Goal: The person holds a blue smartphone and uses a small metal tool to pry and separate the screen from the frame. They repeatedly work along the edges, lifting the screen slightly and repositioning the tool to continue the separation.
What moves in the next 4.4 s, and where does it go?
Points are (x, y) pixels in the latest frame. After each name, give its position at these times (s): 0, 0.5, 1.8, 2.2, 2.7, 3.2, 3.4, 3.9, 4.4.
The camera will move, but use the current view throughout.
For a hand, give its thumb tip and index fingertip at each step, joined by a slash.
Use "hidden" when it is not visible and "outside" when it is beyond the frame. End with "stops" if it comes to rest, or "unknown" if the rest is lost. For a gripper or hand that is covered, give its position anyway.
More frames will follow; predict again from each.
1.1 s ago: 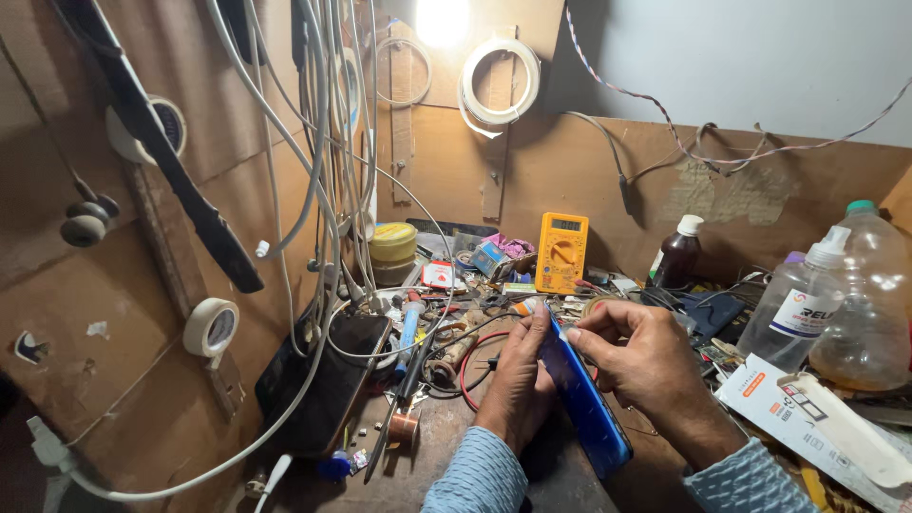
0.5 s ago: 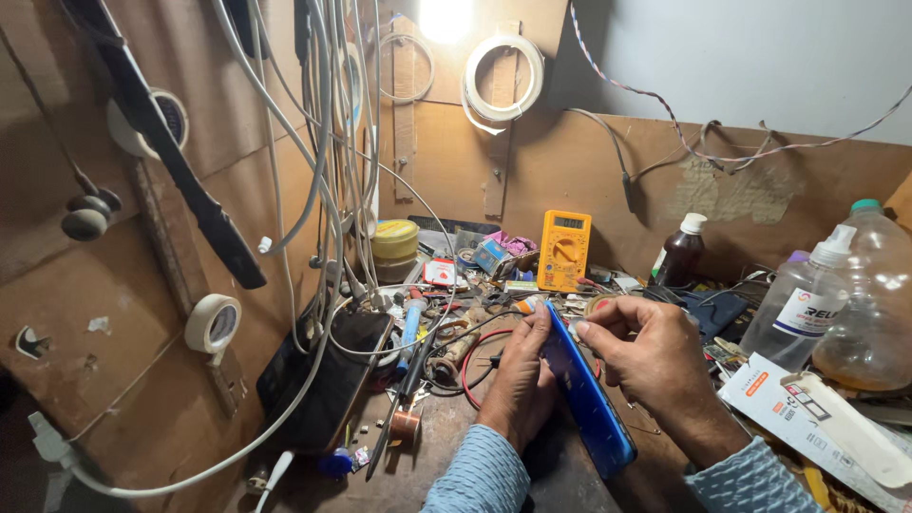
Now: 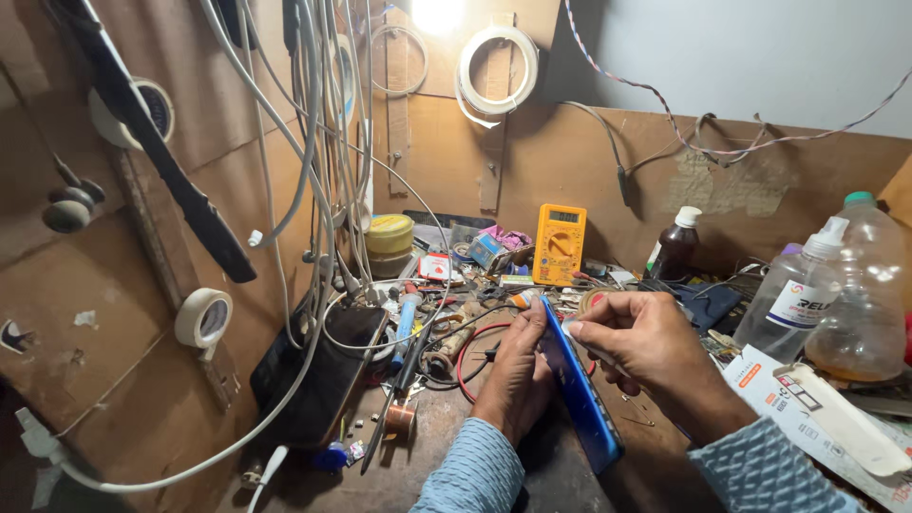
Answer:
blue smartphone: (579, 388) (573, 390) (599, 391) (590, 391) stops
small metal pry tool: (564, 328) hidden (579, 327) (576, 331) (573, 331) (575, 333) (592, 315) (574, 305) (566, 307)
left hand: (538, 300)/(558, 306) (532, 304)/(557, 307) (548, 303)/(566, 309) (596, 363)/(570, 314) stops
right hand: (572, 324)/(576, 338) (559, 327)/(575, 327) (587, 327)/(598, 324) (580, 328)/(585, 335) (575, 326)/(587, 333) (578, 331)/(586, 327) (594, 310)/(596, 298) (579, 305)/(582, 305) (573, 308)/(580, 307)

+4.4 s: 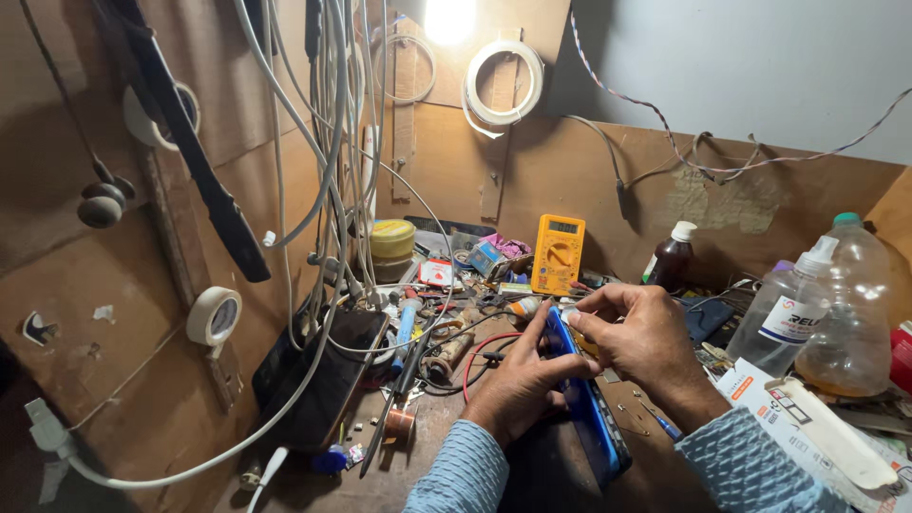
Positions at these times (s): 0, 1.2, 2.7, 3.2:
left hand: (590, 370)/(551, 306) (591, 372)/(549, 307) (593, 369)/(570, 299) (593, 374)/(552, 305)
right hand: (573, 315)/(579, 315) (563, 308)/(565, 300) (570, 304)/(574, 310) (573, 308)/(576, 316)

